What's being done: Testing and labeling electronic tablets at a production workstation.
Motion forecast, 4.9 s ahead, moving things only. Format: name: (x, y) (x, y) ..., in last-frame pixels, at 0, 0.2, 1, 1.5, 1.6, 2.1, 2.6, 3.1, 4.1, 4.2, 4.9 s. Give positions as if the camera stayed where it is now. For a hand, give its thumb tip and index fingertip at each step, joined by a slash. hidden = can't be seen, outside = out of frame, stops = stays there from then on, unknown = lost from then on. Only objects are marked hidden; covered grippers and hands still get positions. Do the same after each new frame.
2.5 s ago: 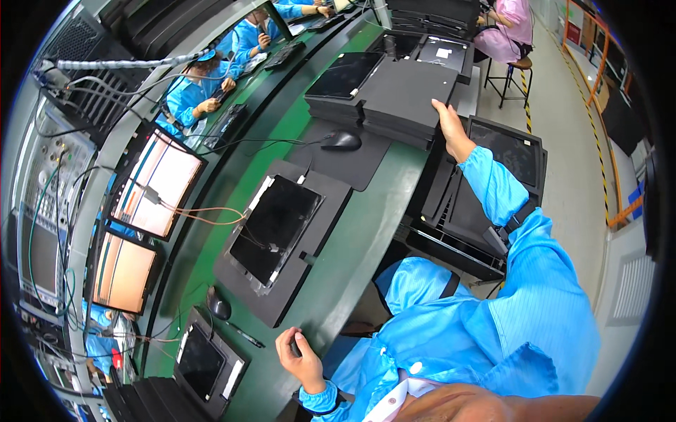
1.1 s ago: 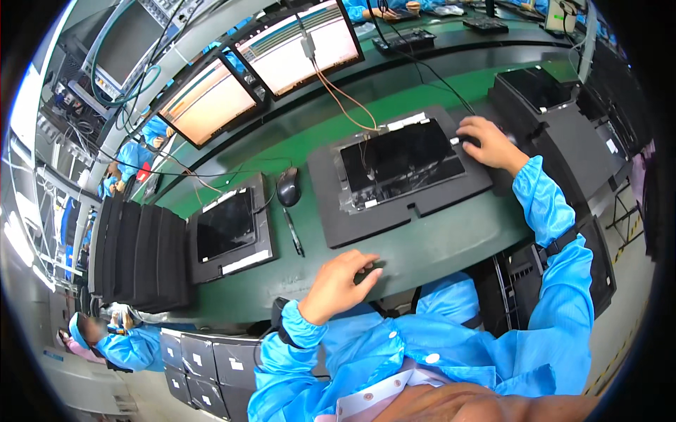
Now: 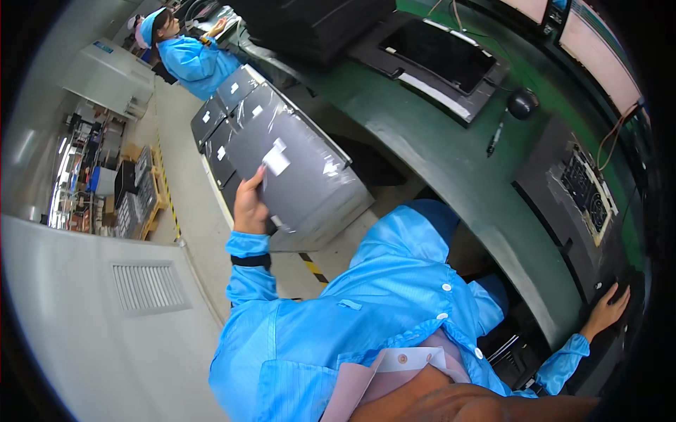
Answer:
black tablet in plastic film: (287, 169) (258, 198) (252, 196) stops
black tablet in plastic film: hidden hidden hidden hidden hidden hidden (564, 228) (507, 161) (553, 191) (558, 203) (583, 205)
black cable with white plug: (599, 285) (599, 285) (599, 285) (599, 285) (599, 285) (599, 285) (599, 285) (593, 277) (601, 255) (607, 261) (608, 255)
left hand: (262, 168)/(265, 160) (233, 203)/(237, 198) (492, 219)/(500, 213) (504, 230)/(513, 225) (503, 225)/(510, 220) (508, 226)/(514, 222) (547, 182)/(564, 215) (477, 161)/(494, 165) (521, 266)/(517, 257) (516, 292)/(518, 281) (549, 214)/(563, 166)
right hand: (619, 284)/(629, 283) (617, 288)/(627, 288) (603, 290)/(614, 286) (604, 288)/(614, 284) (609, 283)/(622, 281) unknown

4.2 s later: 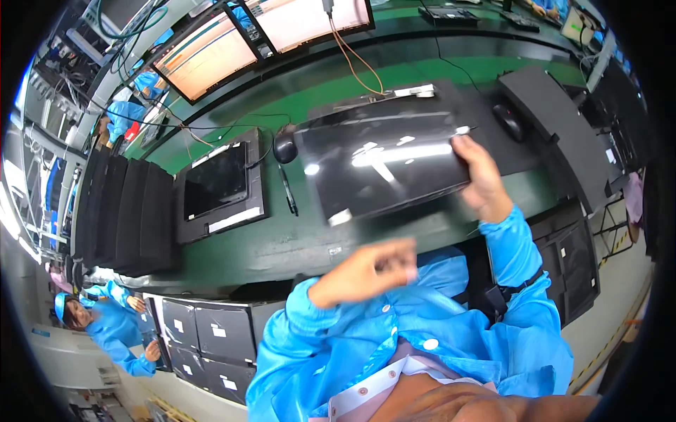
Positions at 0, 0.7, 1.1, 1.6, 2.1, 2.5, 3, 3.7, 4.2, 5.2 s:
black tablet in plastic film: (229, 381) (229, 381) (229, 381) (229, 381) (229, 381) (229, 381) (229, 381) (229, 381) (232, 384) (194, 365)
black tablet in plastic film: (382, 164) (408, 127) (406, 128) (402, 122) stops
black tablet in plastic film: (225, 332) (225, 332) (225, 332) (225, 332) (225, 332) (225, 332) (225, 332) (225, 332) (230, 329) (183, 325)
black pen: (287, 190) (287, 190) (287, 190) (287, 190) (273, 239) (222, 304) (219, 311) (229, 360) (242, 326) (222, 329)
black cable with white plug: (463, 130) (464, 119) (464, 114) hidden hidden hidden hidden hidden hidden hidden
left hand: (411, 267)/(413, 252) (390, 176)/(359, 135) (386, 168)/(363, 138) (356, 199)/(341, 181) (242, 392)/(229, 399) (254, 384)/(238, 392) (256, 386)/(238, 393) (257, 381)/(238, 389) (255, 385)/(237, 396) (215, 364)/(198, 367)
right hand: (456, 137)/(441, 135) (456, 131)/(467, 120) (463, 151)/(459, 130) (370, 163)/(359, 152) (273, 247)/(257, 242) (215, 314)/(219, 313) (215, 319)/(217, 319) (226, 367)/(228, 364) (247, 334)/(229, 324) (222, 337)/(203, 325)

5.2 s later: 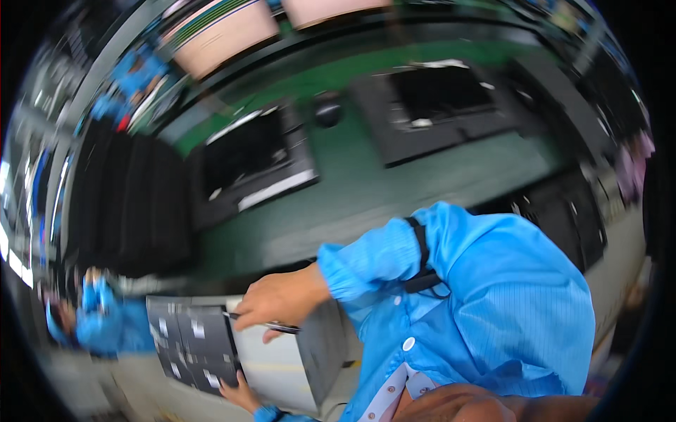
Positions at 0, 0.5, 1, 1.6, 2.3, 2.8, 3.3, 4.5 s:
black tablet in plastic film: (245, 151) (245, 151) (245, 151) (245, 151) (234, 154) (255, 343) (261, 338) (260, 333)
black pen: (269, 325) (569, 128) (415, 265) (358, 173) (370, 152) stops
black foam tray: (565, 103) (566, 107) (337, 268) (276, 353) (272, 379) stops
black cable with metal plug: hidden (299, 126) (299, 126) (299, 126) (275, 122) (313, 144) stops
left hand: (238, 372)/(219, 379) (284, 279)/(299, 278) (279, 348)/(272, 325) (269, 407)/(265, 414) (240, 175)/(237, 151) (239, 367)/(239, 358) (249, 358)/(260, 361) (395, 143)/(453, 155)
right hand: (268, 337)/(242, 325) (573, 137)/(575, 117) (415, 252)/(406, 262) (371, 157)/(348, 151) (273, 133)/(276, 117) (318, 105)/(320, 93) (394, 158)/(383, 135) (567, 76)/(564, 64)

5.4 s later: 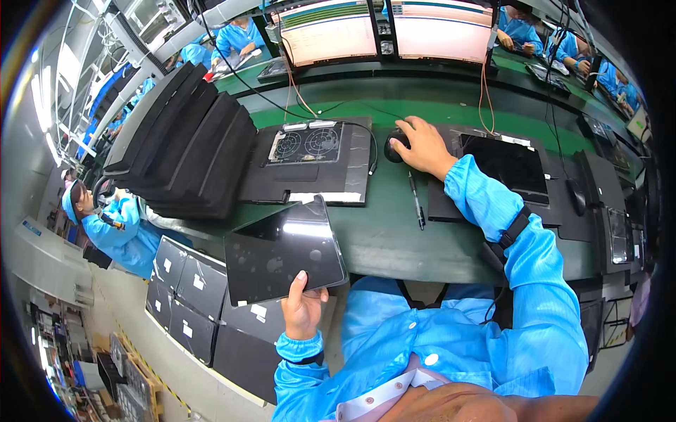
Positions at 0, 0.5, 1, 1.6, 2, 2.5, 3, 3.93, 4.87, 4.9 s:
black tablet in plastic film: (283, 253) (298, 254) (284, 249) (283, 235) (285, 237) (301, 192) (313, 150) (304, 153) stops
black foam tray with tablet: hidden hidden hidden hidden hidden hidden hidden (580, 121) (555, 120) (555, 120)
black cable with metal plug: (373, 168) (373, 168) (374, 168) (336, 206) (336, 217) hidden hidden hidden hidden hidden
left hand: (300, 275)/(305, 265) (312, 279)/(320, 270) (287, 275)/(300, 266) (294, 263)/(303, 248) (296, 264)/(309, 247) (317, 201)/(333, 194) (329, 164)/(338, 186) (280, 189)/(260, 169) (292, 210)/(289, 202) (293, 210)/(290, 201)
right hand: (395, 143)/(398, 126) (386, 145)/(397, 126) (386, 166)/(378, 159) (354, 211)/(344, 198) (356, 220)/(344, 212) (365, 200)/(354, 177) (359, 173)/(348, 161) (570, 122)/(568, 120) (559, 118)/(557, 122) (561, 117)/(559, 121)

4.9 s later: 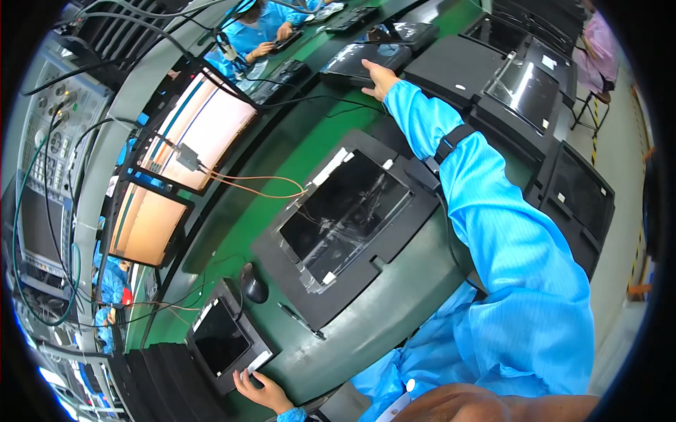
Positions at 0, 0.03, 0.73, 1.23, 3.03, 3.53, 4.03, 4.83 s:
black tablet in plastic film: (344, 216) (344, 216) (344, 216) (344, 216) outside outside stops
black tablet in plastic film: (525, 93) (525, 93) (525, 93) (521, 83) hidden (520, 88) (432, 171) (284, 340)
black foam tray with tablet: (367, 63) (366, 63) (429, 51) (455, 63) stops
black computer mouse: (442, 130) (442, 130) (442, 130) (442, 130) hidden (427, 124) (430, 125) (434, 128)
left hand: (252, 376)/(245, 373) (252, 375)/(245, 372) (251, 372)/(246, 369) (247, 366)/(239, 363) outside outside (330, 293)/(384, 261) (303, 390)/(288, 373)
right hand: (363, 64)/(367, 68) (363, 62)/(367, 66) (474, 48)/(474, 52) (562, 78)/(556, 77) unknown

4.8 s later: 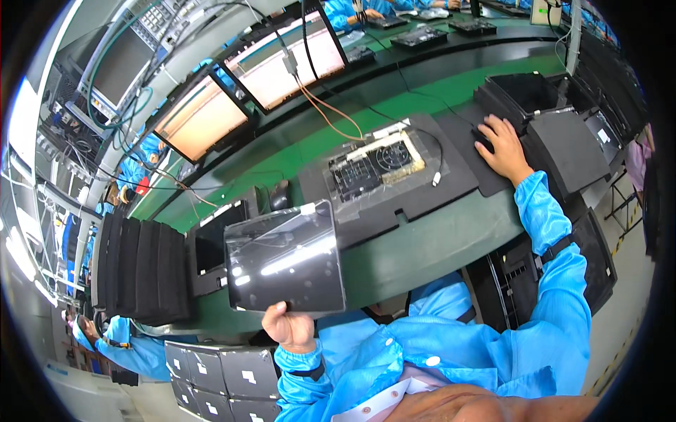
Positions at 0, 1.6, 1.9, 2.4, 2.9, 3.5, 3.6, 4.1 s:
black tablet in plastic film: (283, 258) (326, 313) (336, 310) (361, 249) (392, 167) (385, 169) stops
black cable with white plug: (436, 178) (352, 289) (361, 285) (410, 180) (441, 140) stops
left hand: (280, 308)/(276, 283) (302, 341)/(297, 333) (313, 334)/(308, 326) (320, 291)/(322, 282) (345, 175)/(315, 163) (372, 216)/(345, 182) stops
right hand: (482, 145)/(480, 127) (384, 275)/(359, 284) (383, 280)/(368, 281) (418, 208)/(408, 203) (447, 146)/(438, 151) (446, 181)/(441, 160) (446, 179)/(441, 159) (440, 180)/(438, 160)

